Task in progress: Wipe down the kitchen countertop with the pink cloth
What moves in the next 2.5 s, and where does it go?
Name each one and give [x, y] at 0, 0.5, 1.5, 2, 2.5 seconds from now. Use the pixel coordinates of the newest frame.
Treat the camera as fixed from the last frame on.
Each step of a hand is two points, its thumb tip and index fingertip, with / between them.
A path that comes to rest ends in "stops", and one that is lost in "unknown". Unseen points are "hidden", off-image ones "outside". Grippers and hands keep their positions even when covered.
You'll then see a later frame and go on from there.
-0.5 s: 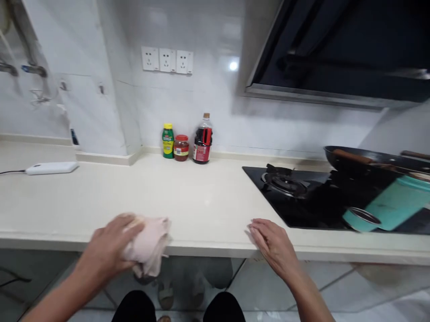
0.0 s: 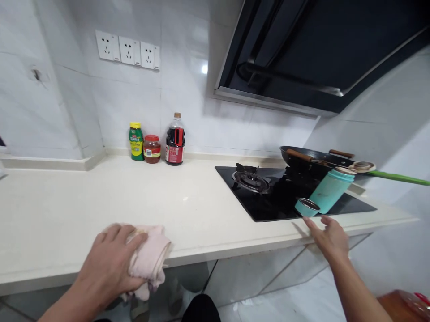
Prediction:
pink cloth: [146, 256] [158, 256] [196, 247] [240, 245] [146, 259]
teal flip-top thermos: [332, 190] [332, 190] [332, 190] [332, 192] [336, 200]
small teal thermos cup: [307, 207] [303, 205] [300, 201] stops
left hand: [132, 269]/[142, 239] [150, 268]/[160, 236] [197, 266]/[198, 237] [237, 268]/[239, 237] [128, 272]/[143, 244]
right hand: [304, 217]/[317, 218] [294, 206]/[309, 203] unknown

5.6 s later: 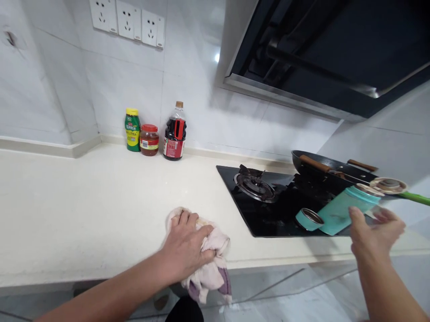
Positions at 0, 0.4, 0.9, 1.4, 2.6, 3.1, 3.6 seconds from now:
pink cloth: [206, 257] [205, 250] [236, 259] [290, 262] [217, 208] [140, 180] [93, 228]
left hand: [214, 251]/[213, 231] [211, 255]/[212, 230] [121, 237]/[123, 223] [126, 242]/[130, 224] [28, 235]/[35, 223] [16, 235]/[22, 219] outside/[6, 213]

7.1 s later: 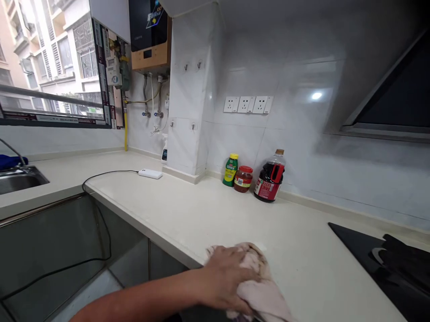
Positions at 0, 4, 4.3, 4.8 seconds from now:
pink cloth: [254, 279] [206, 259] [126, 208] [187, 249]
left hand: outside/[263, 285] [198, 282]/[202, 253] [124, 221]/[129, 201] [190, 282]/[189, 243]

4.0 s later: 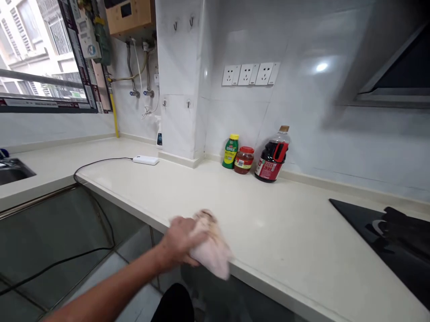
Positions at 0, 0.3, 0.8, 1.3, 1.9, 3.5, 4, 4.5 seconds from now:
pink cloth: [208, 241] [122, 197] [188, 233] [311, 291] [233, 255] [353, 266] [312, 199] [234, 188]
left hand: [201, 264]/[204, 236] [121, 210]/[124, 189] [194, 264]/[190, 227] outside/[319, 284] [203, 212]/[201, 208] [203, 219]/[200, 209] unknown

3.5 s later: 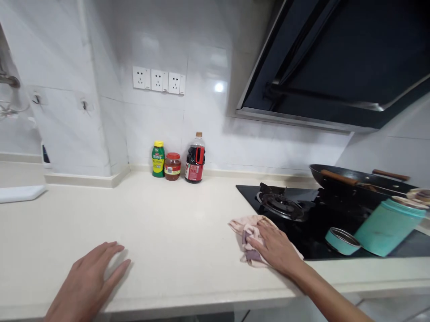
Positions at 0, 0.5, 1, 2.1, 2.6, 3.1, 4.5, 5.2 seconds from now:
pink cloth: [255, 239] [227, 193] [166, 203] [180, 239] [189, 213] [250, 235] [241, 276] [157, 289]
right hand: [250, 239]/[253, 228] [218, 190]/[223, 190] [157, 204]/[166, 197] [178, 249]/[182, 227] [190, 216]/[191, 208] [248, 240]/[250, 229] [242, 290]/[242, 262] outside/[145, 299]

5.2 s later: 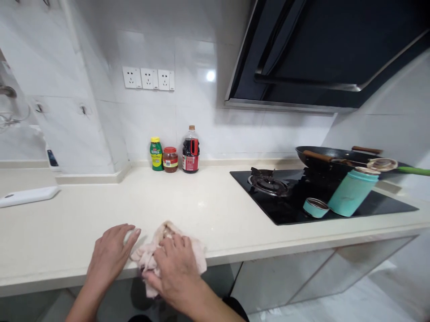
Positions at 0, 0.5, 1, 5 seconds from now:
pink cloth: [167, 253] [232, 243] [201, 232] hidden
right hand: [144, 277]/[158, 260] [229, 245]/[231, 239] [189, 224]/[195, 219] unknown

